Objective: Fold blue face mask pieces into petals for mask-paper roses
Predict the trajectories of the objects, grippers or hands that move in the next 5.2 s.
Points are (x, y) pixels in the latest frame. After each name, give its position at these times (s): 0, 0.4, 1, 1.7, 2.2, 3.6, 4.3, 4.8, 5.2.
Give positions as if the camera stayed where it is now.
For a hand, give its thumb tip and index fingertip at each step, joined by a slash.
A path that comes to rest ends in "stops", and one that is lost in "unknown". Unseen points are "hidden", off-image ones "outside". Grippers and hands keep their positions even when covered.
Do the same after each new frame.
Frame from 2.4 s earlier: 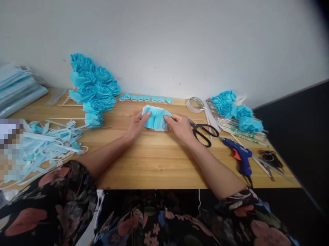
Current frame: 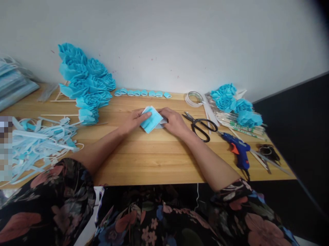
stack of blue mask squares: (151, 120) (148, 115) (139, 106) (141, 108) (143, 109) (143, 108) (149, 110) (142, 106) (137, 102)
pile of pale mask squares: (160, 124) (160, 124) (157, 121) (156, 118) (159, 118) (155, 116) (149, 120) stops
single blue mask square: hidden hidden hidden hidden hidden hidden (151, 110) (163, 103) (160, 106)
left hand: (153, 112)/(149, 120) (147, 107)/(146, 114) (137, 96)/(143, 102) (140, 99)/(146, 102) (142, 100)/(148, 103) (142, 99)/(144, 103) (148, 103)/(148, 111) (139, 98)/(140, 107) (131, 94)/(134, 100)
right hand: (164, 121)/(156, 119) (174, 113)/(165, 112) (161, 128)/(161, 126) (161, 122)/(159, 123) (161, 110)/(154, 108) (157, 105)/(151, 105) (152, 110)/(157, 116) (163, 104)/(164, 109) (164, 106)/(165, 107)

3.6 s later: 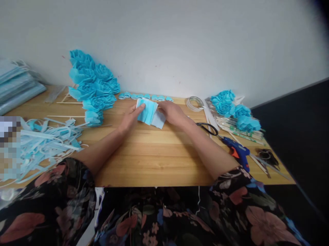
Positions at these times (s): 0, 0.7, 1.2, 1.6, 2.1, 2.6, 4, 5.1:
stack of blue mask squares: (147, 111) (152, 114) (146, 109) (141, 106) (141, 106) (141, 106) (143, 107) (141, 105)
single blue mask square: hidden (154, 113) (166, 107) (163, 110) (160, 116) (159, 120) hidden hidden
single blue mask square: hidden hidden hidden hidden hidden hidden (168, 107) (160, 117)
left hand: (146, 103)/(147, 106) (152, 107)/(151, 114) (143, 101)/(143, 110) (136, 98)/(138, 104) (135, 98)/(138, 104) (136, 98)/(138, 104) (140, 99)/(141, 105) (136, 99)/(137, 101)
right hand: (160, 108)/(154, 108) (155, 113)/(160, 119) (166, 107)/(167, 112) (166, 110)/(167, 111) (167, 117)/(161, 117) (168, 120)/(159, 121) (169, 108)/(170, 108) (166, 120)/(161, 118)

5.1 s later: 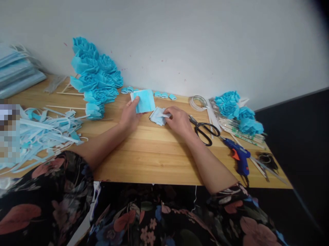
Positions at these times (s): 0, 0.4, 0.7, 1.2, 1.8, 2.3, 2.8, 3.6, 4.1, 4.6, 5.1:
stack of blue mask squares: (144, 101) (146, 102) (148, 103) (148, 103) (149, 105) (157, 111) (147, 103) (144, 102) (145, 103) (145, 102) (149, 104)
single blue mask square: hidden hidden hidden hidden hidden (161, 112) (171, 104) (164, 116) (159, 120) hidden hidden
left hand: (139, 94)/(140, 97) (142, 95)/(143, 97) (145, 96)/(146, 100) (144, 96)/(146, 98) (147, 97)/(148, 101) (158, 105)/(156, 112) (145, 96)/(146, 101) (142, 95)/(143, 98) (143, 95)/(143, 100) (142, 95)/(143, 98) (147, 98)/(150, 102)
right hand: (168, 118)/(163, 115) (157, 120)/(161, 120) (171, 109)/(167, 108) (170, 111)/(163, 112) (167, 113)/(160, 109) (158, 111)/(161, 111) (171, 104)/(170, 111) (169, 118)/(162, 115) (161, 123)/(158, 121) (169, 112)/(170, 116) (159, 127)/(161, 124)

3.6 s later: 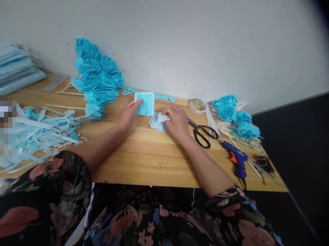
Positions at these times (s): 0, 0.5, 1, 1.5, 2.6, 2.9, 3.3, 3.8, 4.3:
left hand: (143, 97)/(143, 100) (144, 97)/(143, 101) (143, 97)/(143, 100) (148, 100)/(151, 104) (145, 98)/(147, 101) (145, 98)/(147, 101) (145, 98)/(146, 102) (141, 96)/(144, 100) (140, 97)/(144, 100)
right hand: (169, 120)/(162, 116) (161, 124)/(158, 123) (169, 114)/(170, 117) (159, 129)/(161, 125) (162, 116)/(157, 118) (161, 118)/(155, 120) (162, 118)/(159, 121) (159, 118)/(155, 121) (158, 118)/(156, 121)

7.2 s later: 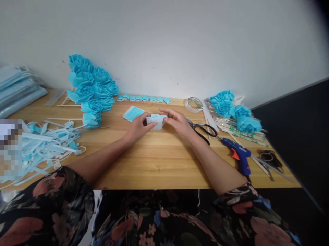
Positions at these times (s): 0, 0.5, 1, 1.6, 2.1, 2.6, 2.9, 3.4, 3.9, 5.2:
stack of blue mask squares: (134, 113) (134, 113) (134, 113) (134, 113) (134, 113) (134, 113) (134, 113) (134, 113) (137, 113) (153, 121)
pile of pale mask squares: (156, 122) (155, 122) (154, 122) (157, 126) (156, 121) (157, 129) (157, 121) (159, 123) (158, 129) (156, 132)
left hand: (156, 123)/(152, 119) (158, 125)/(153, 115) (158, 122)/(150, 121) (158, 122)/(154, 119) (156, 118)/(150, 119) (158, 125)/(155, 122) (156, 120)/(151, 119) (147, 112)/(146, 111) (142, 115)/(139, 114) (157, 118)/(159, 122)
right hand: (163, 118)/(158, 111) (162, 118)/(157, 111) (156, 124)/(160, 124) (159, 120)/(161, 120) (159, 119)/(161, 120) (158, 122)/(158, 120) (159, 120)/(160, 111) (162, 123)/(161, 112) (164, 128)/(157, 119) (160, 116)/(163, 115)

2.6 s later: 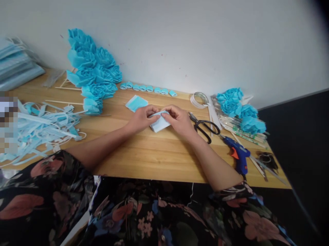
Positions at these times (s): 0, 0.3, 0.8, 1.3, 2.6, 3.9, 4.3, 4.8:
stack of blue mask squares: (137, 104) (137, 104) (137, 104) (140, 104) (158, 114) (145, 99) (145, 99) (148, 102)
pile of pale mask squares: (160, 122) (161, 114) (162, 116) (160, 122) stops
single blue mask square: hidden hidden hidden hidden (163, 113) (160, 120) stops
left hand: (161, 118)/(158, 115) (160, 112)/(154, 111) (151, 104)/(150, 102) (145, 107)/(142, 105) (162, 110)/(162, 115) (147, 96)/(148, 98) (147, 97)/(149, 99) (150, 98)/(152, 100)
right hand: (161, 114)/(162, 113) (162, 113)/(165, 103) (165, 117)/(165, 105) (166, 121)/(160, 111) (165, 109)/(167, 108) (165, 115)/(161, 116) (165, 116)/(161, 120) (160, 123)/(159, 120)

